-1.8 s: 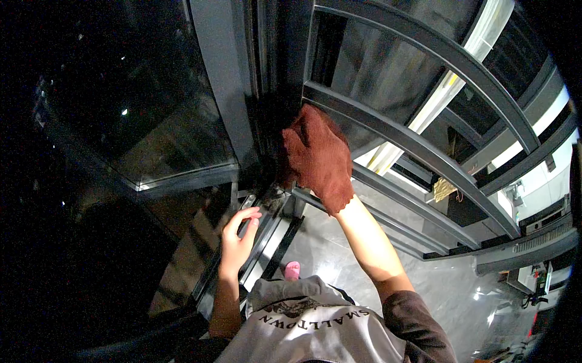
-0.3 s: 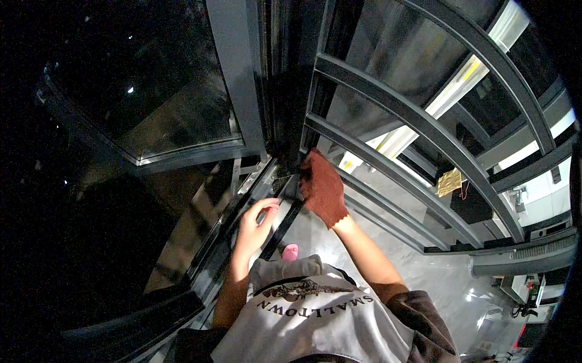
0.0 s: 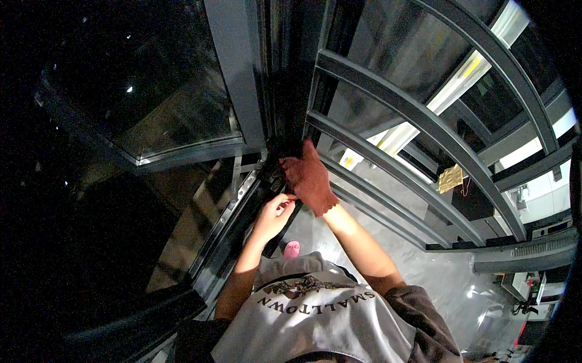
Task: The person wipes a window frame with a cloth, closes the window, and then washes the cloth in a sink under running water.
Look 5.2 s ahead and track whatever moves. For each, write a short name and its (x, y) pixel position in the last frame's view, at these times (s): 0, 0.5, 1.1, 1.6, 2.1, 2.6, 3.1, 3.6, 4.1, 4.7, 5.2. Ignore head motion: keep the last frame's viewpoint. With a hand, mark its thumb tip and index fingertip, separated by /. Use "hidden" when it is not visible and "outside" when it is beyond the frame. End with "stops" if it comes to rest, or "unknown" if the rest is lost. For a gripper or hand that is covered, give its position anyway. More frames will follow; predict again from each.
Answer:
reddish-brown cloth: (308, 178) (308, 171) (319, 174) (316, 173) (356, 205) (414, 263) (400, 239) (386, 227) (323, 181) (316, 179) (316, 181)
left hand: (294, 206)/(294, 198) (287, 208)/(288, 202) (312, 185)/(306, 168) (302, 173)/(290, 162) (335, 204)/(339, 199) (395, 255)/(392, 255) (387, 244)/(381, 245) (371, 238)/(367, 236) (312, 197)/(310, 202) (304, 202)/(302, 206) (306, 205)/(304, 209)
right hand: (291, 169)/(292, 154) (294, 153)/(300, 136) (303, 178)/(302, 174) (296, 176)/(302, 161) (341, 206)/(350, 192) (405, 251)/(411, 247) (408, 242)/(408, 238) (394, 224)/(390, 230) (325, 174)/(322, 172) (306, 181)/(304, 169) (305, 182)/(309, 168)

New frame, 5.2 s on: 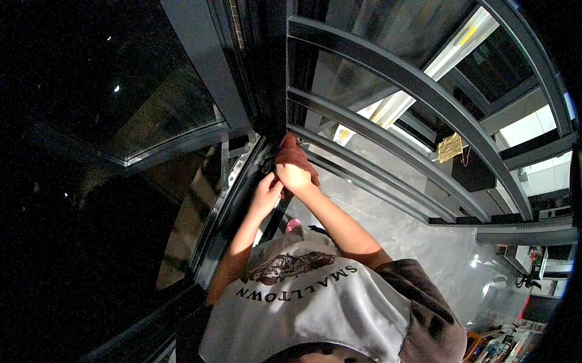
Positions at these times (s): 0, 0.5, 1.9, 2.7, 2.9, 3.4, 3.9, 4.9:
reddish-brown cloth: (293, 154) (295, 155) (362, 198) (397, 209) (398, 213) (373, 206) (385, 212) (294, 168)
left hand: (284, 181)/(283, 184) (289, 182)/(289, 185) (350, 226)/(349, 224) (375, 229)/(372, 230) (377, 233)/(375, 234) (366, 221)/(361, 221) (370, 224)/(367, 220) (300, 192)/(294, 192)
right hand: (280, 156)/(284, 141) (286, 164)/(291, 151) (354, 201)/(358, 192) (390, 206)/(396, 205) (389, 211)/(393, 209) (382, 209)/(383, 206) (391, 209)/(393, 208) (304, 163)/(300, 159)

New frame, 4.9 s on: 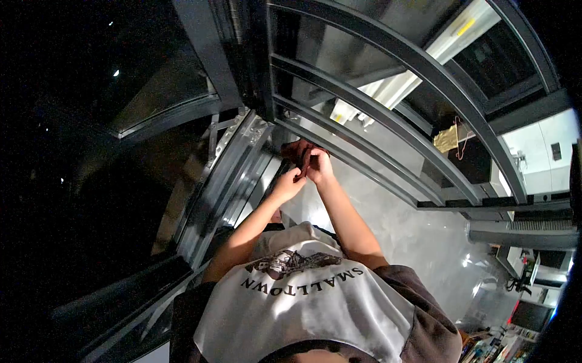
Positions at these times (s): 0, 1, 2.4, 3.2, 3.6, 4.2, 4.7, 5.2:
reddish-brown cloth: (299, 154) (266, 169) (456, 98) (355, 152) hidden hidden hidden hidden
left hand: (305, 179)/(299, 179) (302, 201)/(301, 194) unknown
right hand: (310, 151)/(306, 146) (268, 181)/(252, 168) (428, 60)/(369, 34) (306, 127)/(302, 106) unknown

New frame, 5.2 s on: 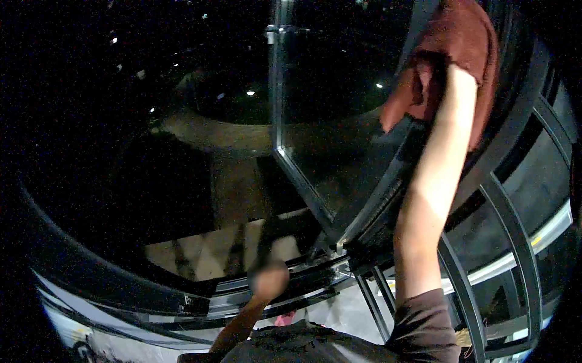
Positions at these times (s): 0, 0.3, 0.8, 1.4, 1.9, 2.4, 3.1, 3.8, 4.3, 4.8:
reddish-brown cloth: (447, 54) (413, 112) (376, 180) (340, 234) (333, 254) (332, 241) (394, 61) (411, 45) (354, 194) (321, 257)
left hand: (279, 276)/(278, 268) (286, 275)/(282, 269) (280, 274)/(276, 269) (269, 274)/(266, 267) (272, 276)/(272, 271) (274, 278)/(273, 271) (288, 267)/(285, 264) (287, 277)/(285, 277) (271, 282)/(268, 282) (273, 280)/(270, 275)
right hand: (437, 18)/(437, 14) (411, 58)/(408, 45) (366, 157)/(367, 136) (333, 212)/(338, 196) (330, 240)/(331, 233) (333, 218)/(350, 206) (399, 98)/(413, 82) (390, 91)/(403, 76) (345, 165)/(357, 153) (318, 247)/(326, 245)

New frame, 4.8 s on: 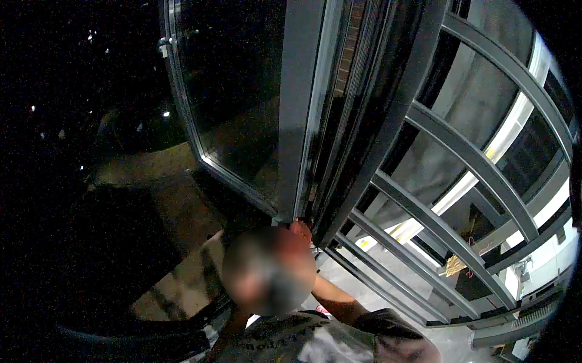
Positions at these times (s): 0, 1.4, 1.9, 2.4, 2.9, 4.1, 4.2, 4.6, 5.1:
reddish-brown cloth: (293, 239) hidden hidden hidden (343, 105) (307, 232) (307, 234) (315, 240) (326, 253)

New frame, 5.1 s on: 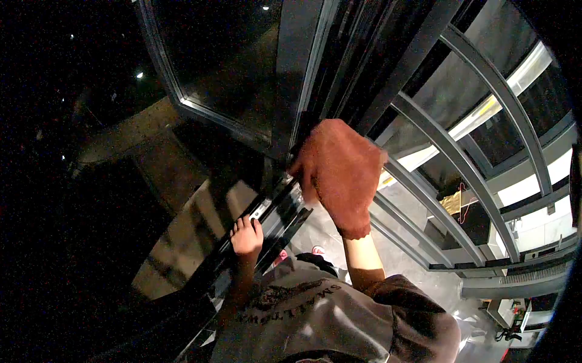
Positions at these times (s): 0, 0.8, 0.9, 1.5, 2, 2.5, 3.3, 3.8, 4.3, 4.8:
reddish-brown cloth: (340, 172) (328, 207) (337, 210) (309, 186) (305, 174) (303, 173) (306, 172) (319, 188) (309, 195) (303, 183)
right hand: (322, 163)/(326, 148) (312, 190)/(323, 177) (315, 192)/(328, 178) (296, 177)/(301, 160) (292, 166)/(296, 156) (286, 160)/(289, 158) (286, 171)/(294, 155) (331, 171)/(319, 163) (299, 188)/(303, 173) (291, 179)/(290, 171)

